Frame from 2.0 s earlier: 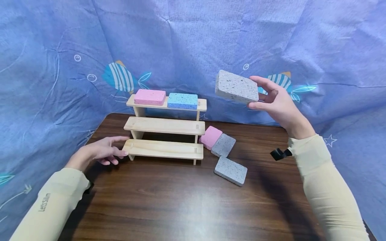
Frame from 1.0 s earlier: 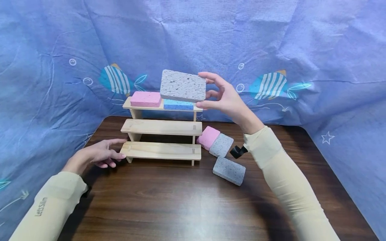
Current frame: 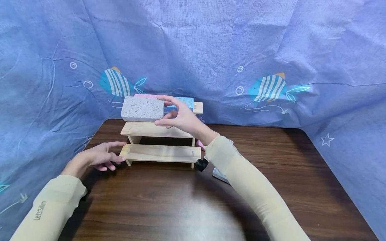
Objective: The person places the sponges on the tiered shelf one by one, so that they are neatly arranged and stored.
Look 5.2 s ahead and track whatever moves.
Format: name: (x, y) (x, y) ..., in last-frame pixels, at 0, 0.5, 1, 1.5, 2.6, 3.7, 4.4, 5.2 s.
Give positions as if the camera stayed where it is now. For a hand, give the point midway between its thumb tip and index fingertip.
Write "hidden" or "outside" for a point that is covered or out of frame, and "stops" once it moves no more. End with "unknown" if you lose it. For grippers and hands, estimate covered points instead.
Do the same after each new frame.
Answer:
gray speckled sponge: (142, 109) (140, 121) (143, 127) stops
right hand: (155, 109) (150, 120) (150, 126) (149, 124) (150, 123) (151, 129) (207, 134) (241, 164)

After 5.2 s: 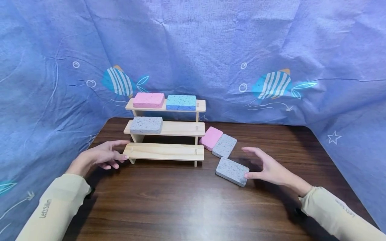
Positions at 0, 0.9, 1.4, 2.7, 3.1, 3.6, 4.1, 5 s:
gray speckled sponge: (232, 171) (232, 171) (232, 171) (232, 170) (233, 166) (231, 157) (219, 131) (192, 127)
right hand: (245, 163) (243, 173) (241, 175) (240, 177) (244, 173) (241, 162) (233, 136) (202, 129)

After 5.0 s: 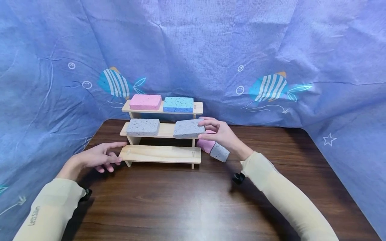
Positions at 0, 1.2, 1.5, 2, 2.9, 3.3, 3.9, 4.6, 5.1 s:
gray speckled sponge: (189, 129) (181, 128) stops
right hand: (199, 131) (191, 132) (191, 132) (190, 132) (190, 133) (190, 132) (202, 127) (228, 143) (228, 150)

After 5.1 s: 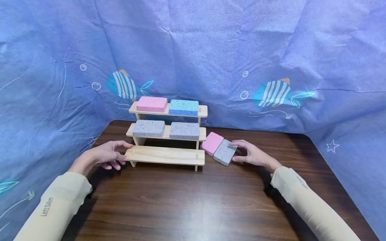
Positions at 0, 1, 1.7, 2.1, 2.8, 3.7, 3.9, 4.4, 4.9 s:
gray speckled sponge: (225, 152) (225, 158) (224, 159) (224, 159) (224, 159) (228, 158) (225, 155) (214, 146) (200, 144)
right hand: (231, 153) (235, 161) (231, 162) (232, 162) (234, 162) (236, 154) (234, 152) (225, 146) (209, 148)

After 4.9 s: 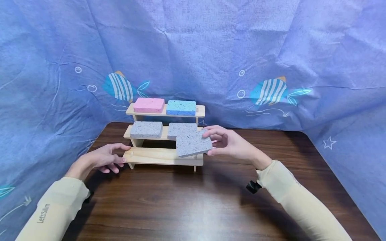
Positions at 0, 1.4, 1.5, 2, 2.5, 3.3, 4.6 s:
gray speckled sponge: (194, 143) (153, 159) (150, 159) (147, 155) stops
right hand: (206, 147) (161, 164) (159, 164) (156, 162) (154, 161) (159, 160) (221, 126)

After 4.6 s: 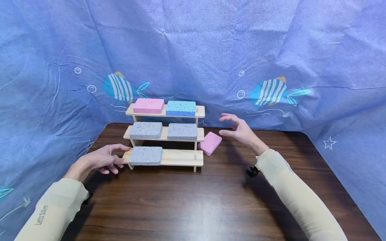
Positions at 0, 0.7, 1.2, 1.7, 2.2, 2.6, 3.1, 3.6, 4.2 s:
pink sponge: (210, 143) (210, 143) (211, 143) (211, 145) (212, 149) (212, 149) (213, 149) (212, 148) (218, 147)
right hand: (221, 126) (218, 141) (215, 145) (218, 148) (220, 154) (220, 155) (220, 155) (219, 152) (225, 150)

